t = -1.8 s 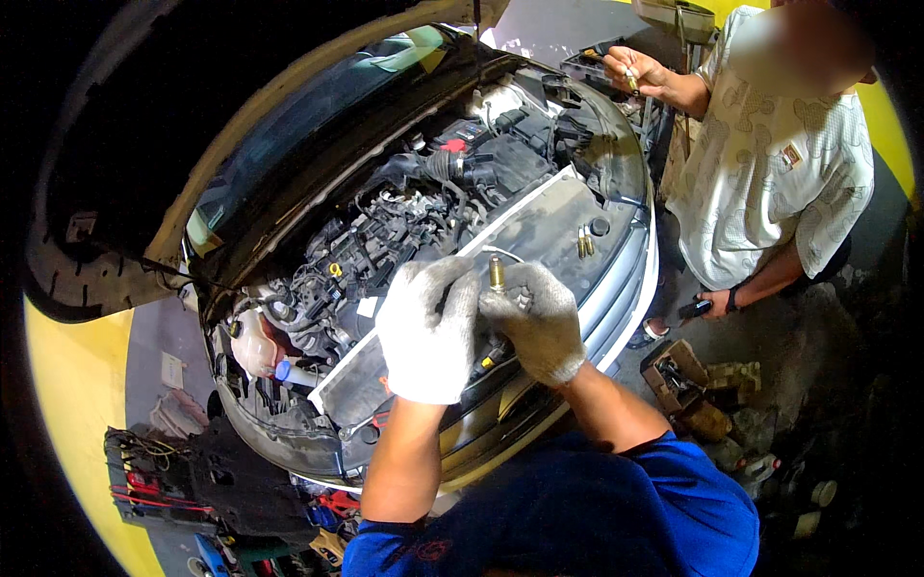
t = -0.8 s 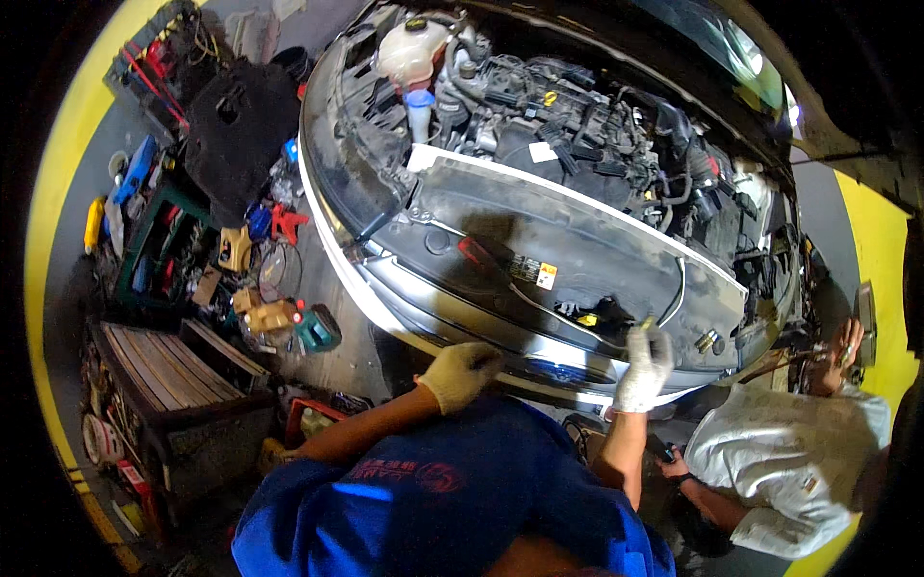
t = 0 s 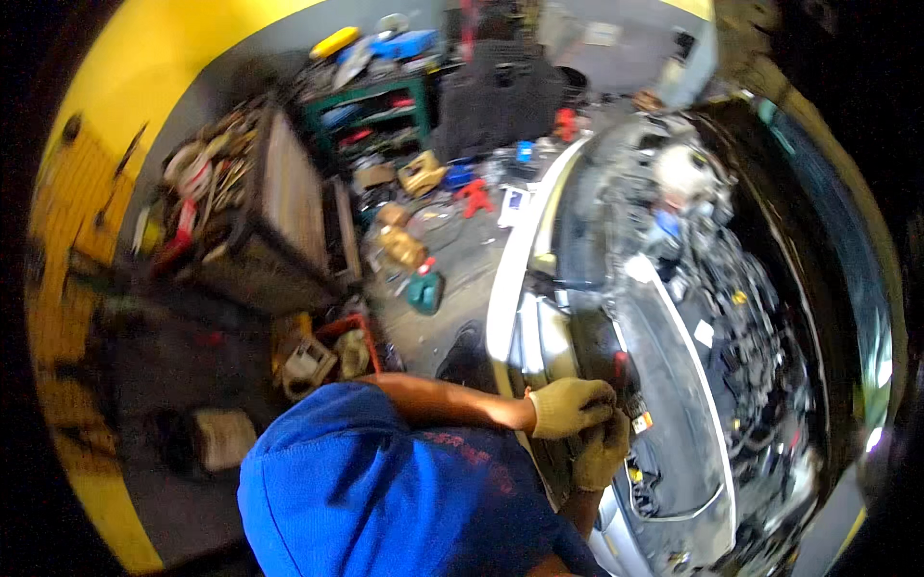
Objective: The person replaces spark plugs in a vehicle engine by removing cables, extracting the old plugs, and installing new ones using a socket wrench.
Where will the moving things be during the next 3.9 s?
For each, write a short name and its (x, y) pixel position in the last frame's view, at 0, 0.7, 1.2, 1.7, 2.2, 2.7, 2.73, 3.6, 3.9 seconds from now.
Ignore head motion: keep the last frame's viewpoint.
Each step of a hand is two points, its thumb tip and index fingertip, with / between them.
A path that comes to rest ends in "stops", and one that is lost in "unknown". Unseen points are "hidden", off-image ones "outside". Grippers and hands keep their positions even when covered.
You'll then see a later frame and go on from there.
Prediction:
left hand: (605, 414)/(609, 399) (522, 331)/(518, 327) (373, 226)/(374, 232) (218, 213)/(211, 218) (213, 191)/(206, 189) (249, 132)/(239, 133) (254, 127)/(245, 128) (558, 267)/(569, 254) (707, 296)/(712, 277)
right hand: (597, 420)/(602, 408) (525, 351)/(521, 354) (424, 278)/(432, 284) (409, 275)/(419, 278) (424, 286)/(436, 290) (434, 295)/(446, 304) (435, 298)/(447, 306) (556, 400)/(565, 395) (626, 415)/(633, 407)

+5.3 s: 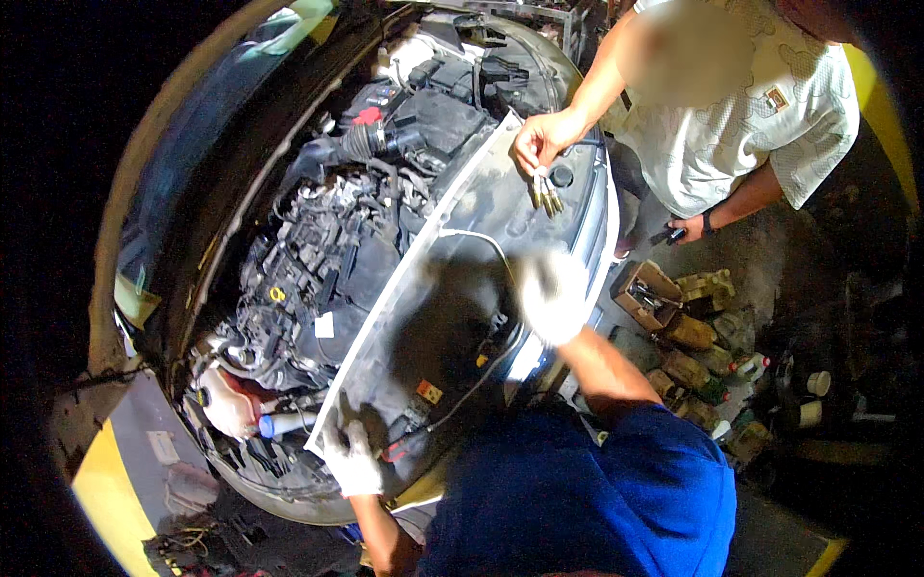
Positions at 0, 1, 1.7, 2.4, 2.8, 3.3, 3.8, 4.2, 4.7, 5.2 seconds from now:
long spark plug socket extension: hidden hidden hidden hidden (215, 239) (229, 227) (236, 217) stops
left hand: (354, 425)/(335, 406) (308, 431)/(296, 426) (318, 412)/(309, 408) (347, 460)/(335, 452) (382, 472)/(371, 459) (384, 474)/(377, 459) (379, 475)/(372, 461) (378, 472)/(369, 462) (372, 471)/(364, 459) (382, 465)/(372, 457)
right hand: (511, 275)/(514, 257) (417, 448)/(406, 420) (342, 369)/(341, 352) (356, 443)/(352, 432) (213, 253)/(215, 244) (219, 232)/(220, 228) (207, 208)/(203, 202) (326, 44)/(333, 32) (527, 244)/(545, 212) (311, 365)/(314, 352)

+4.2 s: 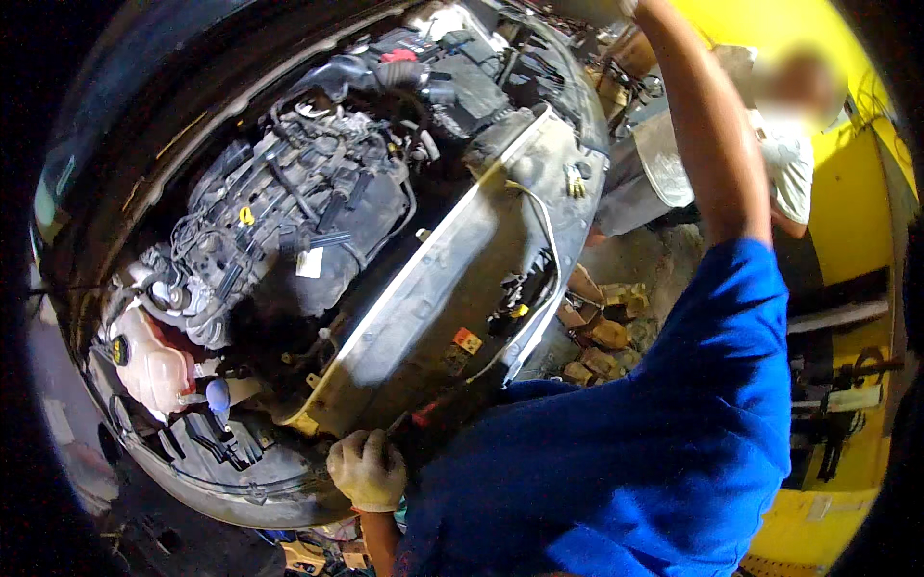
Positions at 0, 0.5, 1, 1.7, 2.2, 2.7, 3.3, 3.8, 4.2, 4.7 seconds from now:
long spark plug socket extension: (201, 122) (201, 122) (201, 122) (191, 134) (151, 95) (488, 171) (538, 213) (536, 215) (543, 204) (270, 212)
right hand: outside (577, 211)/(589, 191) (350, 300)/(344, 285) (184, 132)/(185, 128) (152, 114)/(142, 101) (486, 154)/(485, 157) (549, 202)/(547, 207) (552, 204)/(548, 208) (559, 192)/(555, 195) (261, 220)/(256, 212)

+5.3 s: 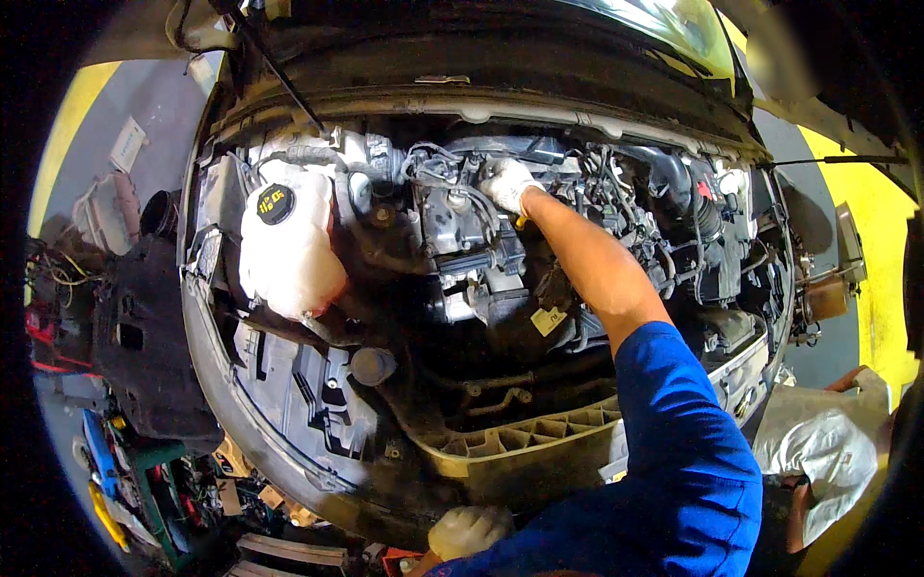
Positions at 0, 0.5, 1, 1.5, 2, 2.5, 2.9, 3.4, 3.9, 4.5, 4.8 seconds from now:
long spark plug socket extension: (491, 172) (488, 179) (579, 315) (671, 493) outside outside outside outside outside (592, 575) (640, 449)
ratchet wrench with red and black handle: (543, 514) (543, 514) (543, 514) (542, 506) outside outside outside outside outside outside (636, 489)
left hand: (499, 526)/(503, 517) (498, 522)/(503, 515) (503, 527)/(512, 510) (492, 520)/(492, 509) outside/(519, 571) outside outside outside outside outside/(565, 558) (652, 473)/(630, 437)

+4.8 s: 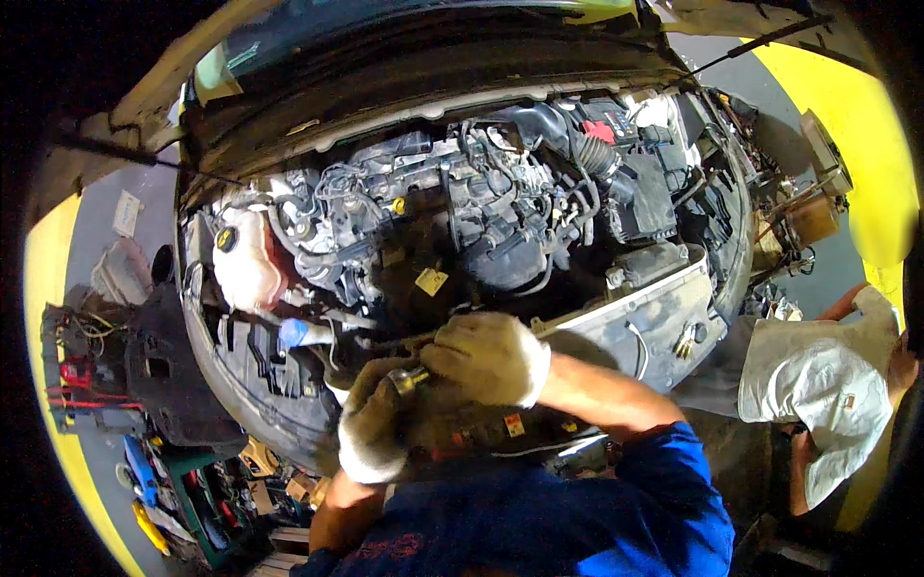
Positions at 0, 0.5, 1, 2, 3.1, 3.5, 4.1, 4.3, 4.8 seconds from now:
long spark plug socket extension: (424, 374) (510, 127) (491, 126) (486, 135) (477, 132) (486, 135) stops
ratchet wrench with red and black handle: (410, 407) (351, 319) (351, 313) (433, 280) (422, 283) stops
left hand: (410, 390)/(411, 362) (327, 299)/(345, 294) (329, 300)/(344, 295) (400, 247)/(419, 244) (395, 254)/(414, 251) stops
right hand: (449, 384)/(431, 356) (493, 130)/(499, 127) (479, 132)/(490, 127) (474, 144)/(480, 139) (471, 146)/(477, 139) (479, 147)/(479, 142) (477, 141)/(481, 133) (477, 144)/(483, 140) (475, 141)/(484, 131)

